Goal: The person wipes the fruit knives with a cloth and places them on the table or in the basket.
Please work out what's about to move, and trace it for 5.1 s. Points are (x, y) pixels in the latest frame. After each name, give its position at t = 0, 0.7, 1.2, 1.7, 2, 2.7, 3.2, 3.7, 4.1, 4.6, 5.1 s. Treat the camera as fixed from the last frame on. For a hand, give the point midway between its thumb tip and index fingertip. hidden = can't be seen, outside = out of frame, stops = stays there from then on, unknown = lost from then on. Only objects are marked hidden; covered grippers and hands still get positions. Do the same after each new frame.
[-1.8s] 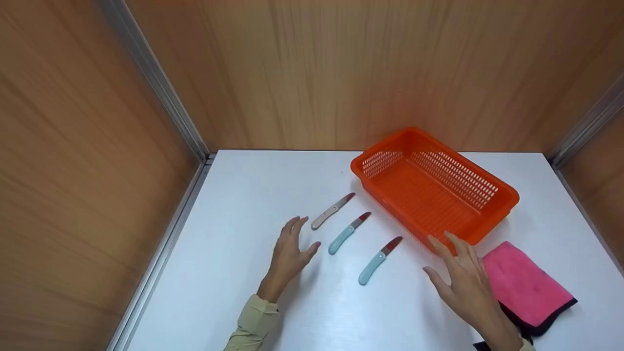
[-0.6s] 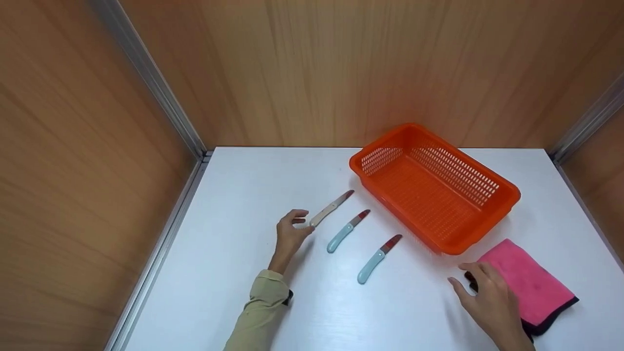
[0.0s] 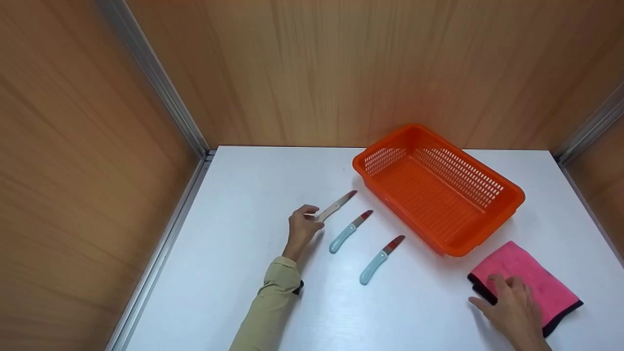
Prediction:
cream-handled fruit knife: (334, 207) (334, 206) (332, 207) (331, 204) (331, 205) (329, 210) (330, 212) (342, 217) (353, 224) (368, 236) (377, 241)
pink cloth with black trim: (527, 283) (527, 284) (527, 282) (525, 283) (524, 282) (516, 278) (516, 278) (519, 273) (516, 267) (497, 252) (459, 243)
left hand: (317, 217) (315, 218) (316, 217) (314, 212) (314, 211) (310, 213) (310, 218) (314, 222) (322, 230) (335, 239) (344, 244)
right hand: (473, 292) (492, 294) (496, 289) (499, 296) (498, 298) (507, 286) (520, 280) (531, 273) (527, 264) (503, 252) (460, 248)

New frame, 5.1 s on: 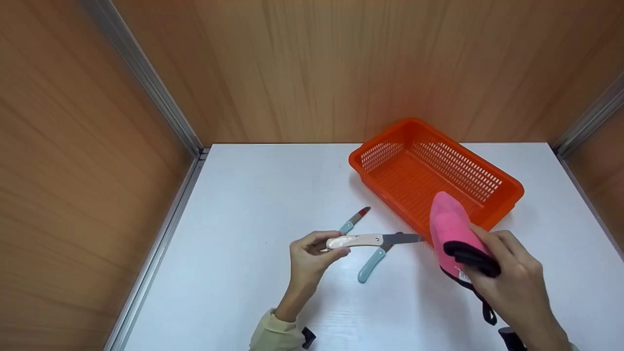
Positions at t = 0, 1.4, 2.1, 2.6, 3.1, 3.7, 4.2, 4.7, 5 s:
pink cloth with black trim: (458, 242) (428, 250) (458, 250) (419, 246) (418, 249) (435, 252) (453, 248) (422, 243) (418, 243)
left hand: (340, 244) (346, 252) (344, 249) (348, 251) (346, 252) (339, 251) (342, 253) (347, 253) (347, 255)
right hand: (459, 246) (413, 270) (448, 243) (406, 263) (404, 268) (428, 265) (450, 247) (413, 254) (399, 266)

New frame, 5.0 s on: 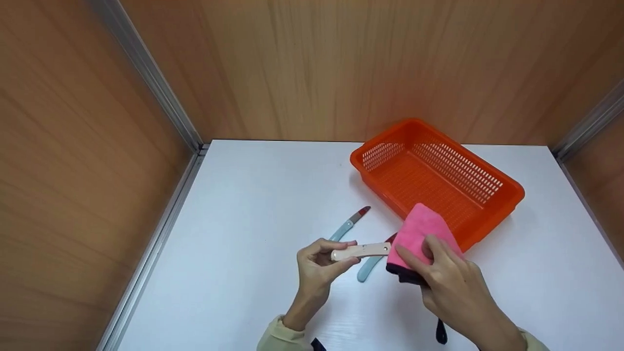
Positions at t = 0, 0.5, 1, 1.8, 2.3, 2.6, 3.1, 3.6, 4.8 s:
cream-handled fruit knife: (382, 249) (380, 249) (374, 248) (388, 256) (383, 258) (376, 254) (369, 245) stops
pink cloth with black trim: (420, 244) (421, 248) (437, 252) (423, 252) (419, 256) (430, 259) (435, 267) stops
left hand: (348, 254) (345, 253) (339, 253) (352, 258) (348, 259) (342, 257) (333, 251) (331, 248) (338, 250)
right hand: (400, 267) (408, 267) (425, 265) (414, 264) (406, 273) (418, 271) (426, 276) (426, 279) (431, 275)

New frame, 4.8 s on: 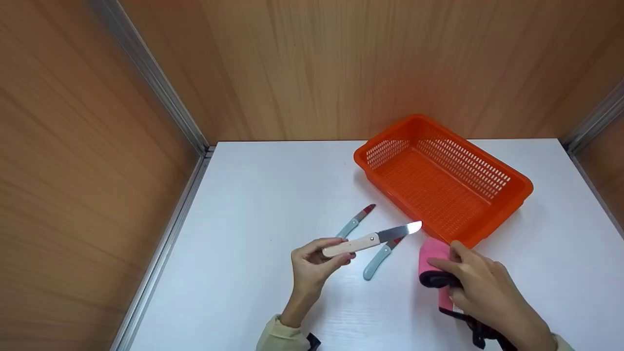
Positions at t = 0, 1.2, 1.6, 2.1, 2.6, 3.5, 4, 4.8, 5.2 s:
cream-handled fruit knife: (371, 240) (382, 253) (377, 253) (372, 251) (381, 256) (380, 258) (371, 256) (376, 258) (379, 261)
pink cloth with black trim: (439, 269) (415, 246) (420, 250) (440, 254) (438, 249) (422, 252) (430, 255) (430, 249) (411, 253)
left hand: (342, 249) (352, 261) (346, 260) (343, 255) (351, 259) (348, 260) (338, 258) (344, 261) (350, 264)
right hand: (435, 272) (396, 265) (407, 268) (434, 257) (431, 250) (409, 271) (417, 269) (423, 254) (395, 267)

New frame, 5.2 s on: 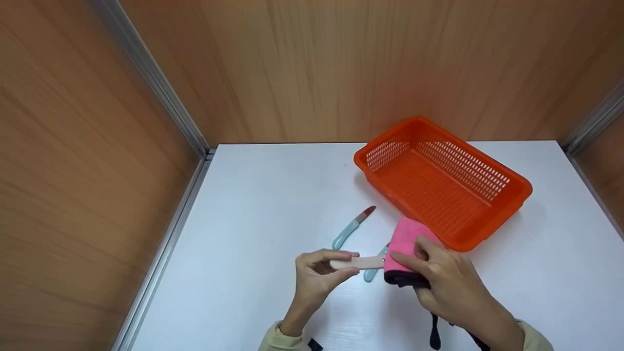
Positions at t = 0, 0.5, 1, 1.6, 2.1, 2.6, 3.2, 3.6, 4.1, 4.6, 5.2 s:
cream-handled fruit knife: (379, 262) (374, 260) (366, 257) (372, 257) (378, 259) (374, 259) (364, 255) (362, 251) (369, 256) (375, 258) (364, 256)
pink cloth with black trim: (411, 253) (412, 256) (427, 256) (438, 249) (410, 251) (409, 255) (416, 253) (429, 251) (431, 247) (407, 252) (411, 255)
left hand: (350, 264) (342, 262) (335, 260) (340, 260) (347, 261) (342, 261) (331, 256) (329, 251) (335, 257) (344, 260) (332, 257)
right hand: (395, 268) (400, 270) (417, 267) (429, 253) (393, 267) (397, 268) (404, 266) (421, 258) (422, 252) (390, 267) (396, 268)

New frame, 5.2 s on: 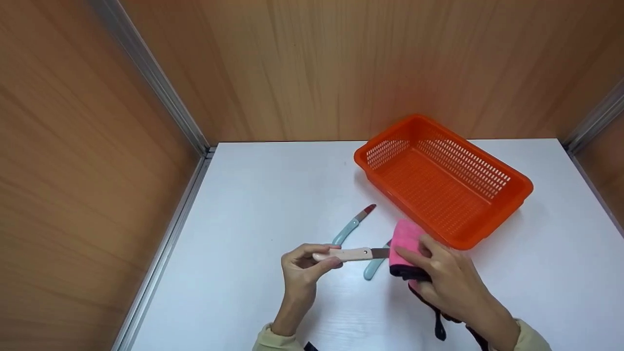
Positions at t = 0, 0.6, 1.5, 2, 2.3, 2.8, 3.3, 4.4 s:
cream-handled fruit knife: (364, 253) (348, 226) (370, 175) (387, 157) (394, 147) (401, 145) (406, 147) (403, 159)
pink cloth with black trim: (410, 253) (438, 261) (443, 280) (442, 288) (442, 289) (446, 289) (447, 290) (457, 290)
left hand: (332, 254) (319, 230) (350, 188) (370, 167) (380, 157) (389, 150) (396, 147) (396, 156)
right hand: (396, 266) (431, 264) (436, 282) (436, 290) (436, 292) (438, 290) (437, 293) (448, 294)

